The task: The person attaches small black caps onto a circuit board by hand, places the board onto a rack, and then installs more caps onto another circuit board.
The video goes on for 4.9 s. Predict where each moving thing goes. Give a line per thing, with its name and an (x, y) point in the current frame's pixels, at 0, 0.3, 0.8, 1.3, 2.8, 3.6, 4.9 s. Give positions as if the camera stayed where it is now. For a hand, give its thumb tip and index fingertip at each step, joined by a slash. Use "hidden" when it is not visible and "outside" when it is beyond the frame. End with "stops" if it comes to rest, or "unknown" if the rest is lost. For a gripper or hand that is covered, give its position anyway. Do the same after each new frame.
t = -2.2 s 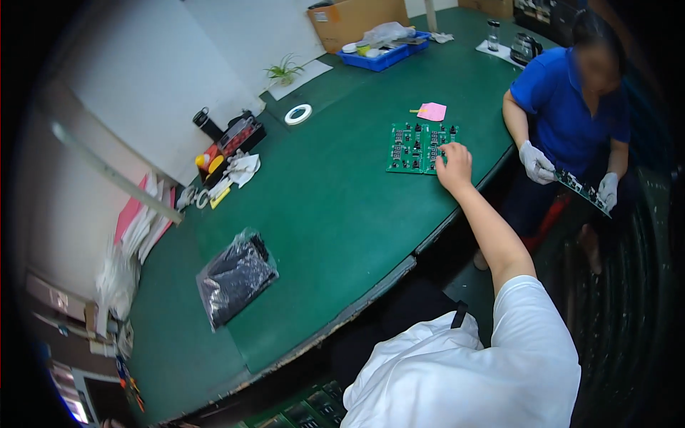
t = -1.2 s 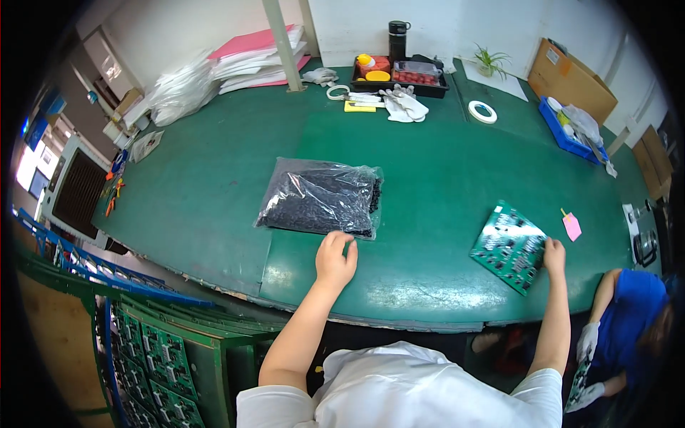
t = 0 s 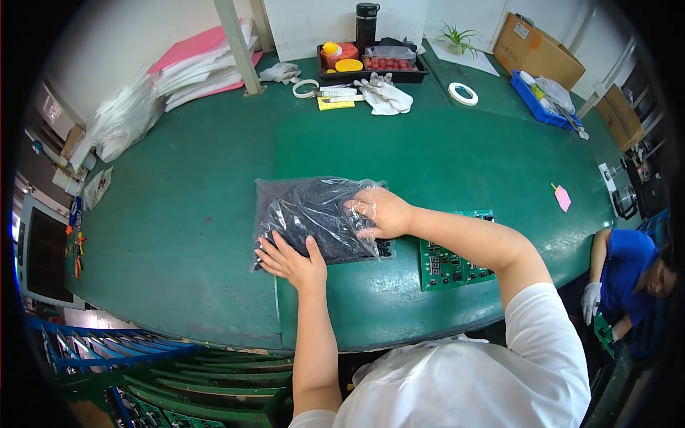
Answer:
clear plastic bag of black caps: (319, 220) (320, 220) (318, 223) (289, 257) (304, 256) stops
right hand: (360, 234)/(348, 205) (362, 239)/(345, 212) (340, 259)/(315, 231) (319, 300)/(294, 282) (358, 260)/(353, 250) (385, 215)/(379, 213) (446, 276)/(446, 275)

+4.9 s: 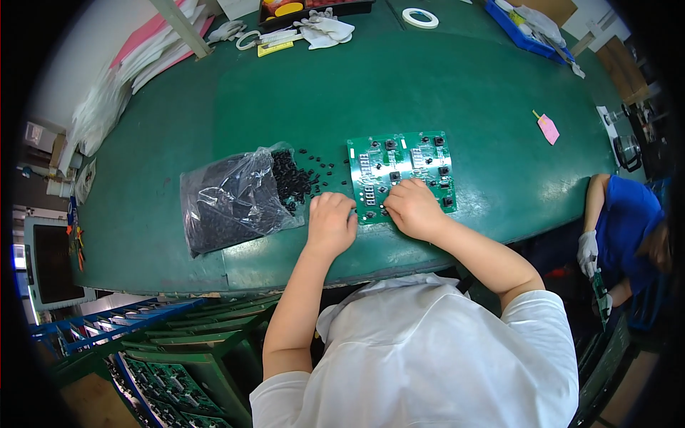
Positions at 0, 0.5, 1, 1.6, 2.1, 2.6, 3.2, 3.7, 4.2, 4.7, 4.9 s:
left hand: (352, 216)/(353, 207) (360, 209)/(359, 205) (352, 199)/(352, 195) (380, 184)/(378, 184) (382, 185)/(381, 183) (342, 196)/(341, 190) (307, 203)/(306, 202) (366, 206)/(364, 204) (370, 200)/(368, 198) (368, 204)/(367, 200) (333, 200)/(328, 196)
right hand: (390, 209)/(391, 208) (358, 184)/(358, 182) (343, 176)/(341, 175) (398, 181)/(398, 178) (391, 185)/(390, 180) (391, 184)/(391, 182) (322, 197)/(325, 195) (378, 179)/(373, 178) (369, 182)/(371, 181) (370, 185)/(371, 182) (372, 188)/(373, 185)

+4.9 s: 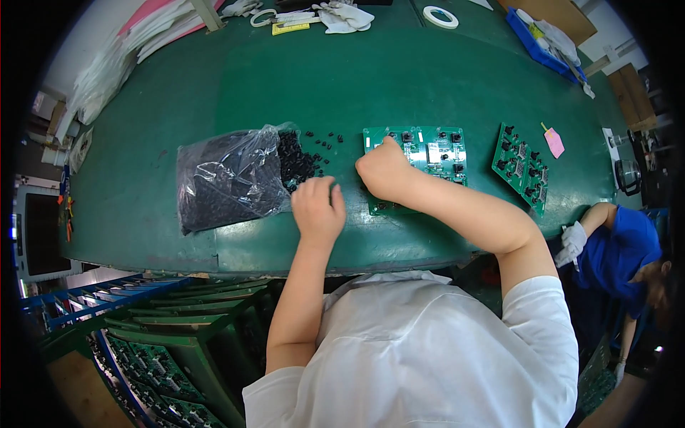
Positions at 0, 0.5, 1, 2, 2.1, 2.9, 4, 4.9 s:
left hand: (336, 188)/(332, 183) (366, 207)/(365, 204) (372, 187)/(372, 182) (371, 194)/(374, 188) (371, 193)/(374, 187) (347, 194)/(344, 187) (350, 202)/(350, 197) (376, 215)/(373, 210)
right hand: (376, 180)/(377, 177) (343, 141)/(346, 142) (414, 156)/(410, 151) (398, 151)/(398, 151) (398, 151)/(399, 151) (361, 183)/(364, 176) (391, 131)/(392, 133) (385, 131)/(387, 131)

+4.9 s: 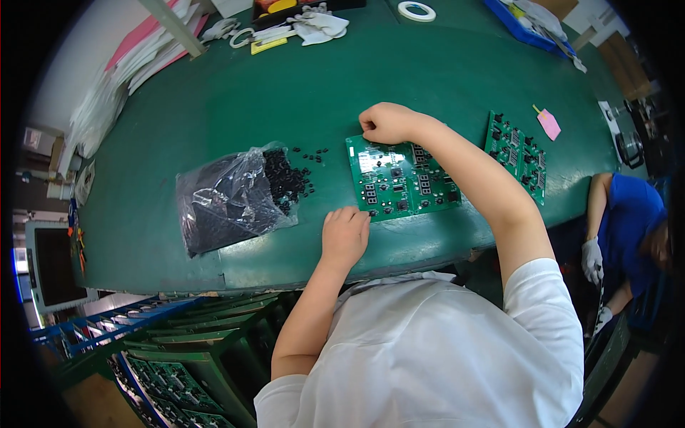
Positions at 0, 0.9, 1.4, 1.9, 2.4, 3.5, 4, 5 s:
green circuit board: (402, 175) (416, 184) (411, 205) stops
left hand: (369, 220)/(366, 215) (354, 182)/(353, 179) (315, 192)/(311, 188) (371, 219)/(372, 213) (380, 229)/(380, 226) (394, 220)/(395, 216) (397, 217)/(396, 214) (305, 189)/(304, 191)
right hand: (369, 136)/(372, 135) (412, 133)/(418, 140) (348, 145)/(348, 136) (346, 148)/(344, 146) (420, 204)/(417, 200) (416, 215)/(413, 212) (417, 215)/(418, 212) (370, 196)/(369, 193)

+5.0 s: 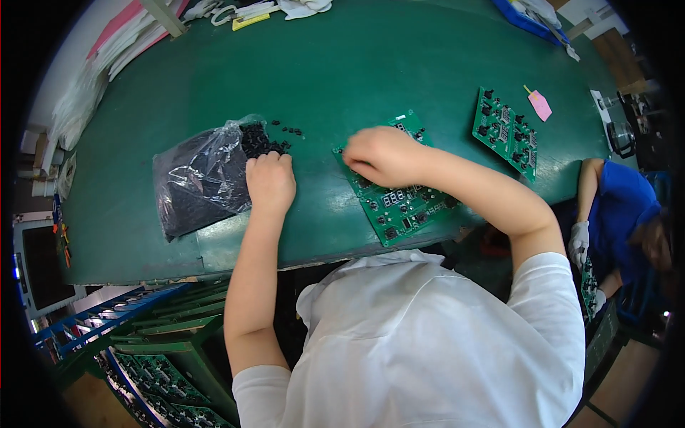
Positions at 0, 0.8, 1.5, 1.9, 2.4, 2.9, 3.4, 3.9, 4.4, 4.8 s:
left hand: (286, 164)/(285, 166) (374, 218)/(376, 213) (388, 224)/(390, 221) (388, 224)/(392, 219) (284, 170)/(281, 160) (283, 170)/(281, 165) (288, 175)/(290, 168) (401, 210)/(403, 205) (405, 203)/(404, 201) (315, 183)/(317, 168)
right hand: (355, 169)/(354, 166) (391, 215)/(392, 212) (324, 136)/(321, 133) (308, 134)/(311, 132) (397, 190)/(394, 186) (393, 185)/(394, 183) (324, 145)/(323, 142) (335, 135)/(327, 134) (424, 198)/(421, 195) (414, 213)/(417, 212)

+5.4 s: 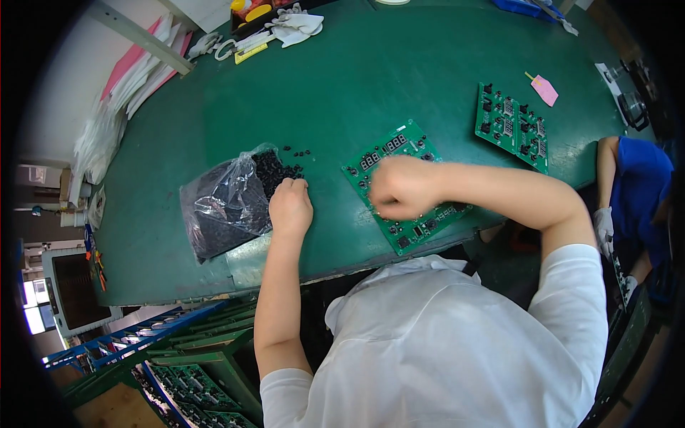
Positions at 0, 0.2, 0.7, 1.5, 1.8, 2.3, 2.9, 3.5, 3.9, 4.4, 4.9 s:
left hand: (306, 190)/(305, 187) (333, 189)/(333, 185) (430, 196)/(434, 193) (429, 199)/(436, 194) (431, 197)/(433, 194) (359, 167)/(370, 156) (296, 150)/(293, 150) (385, 160)/(386, 156) (452, 184)/(451, 180) (449, 184)/(445, 181) (450, 185)/(448, 186)
right hand: (382, 203)/(387, 199) (316, 153)/(312, 146) (380, 128)/(375, 123) (451, 206)/(451, 199) (446, 208)/(451, 209) (441, 209)/(444, 207) (451, 190)/(451, 187) (436, 196)/(439, 196) (486, 181)/(488, 182) stops

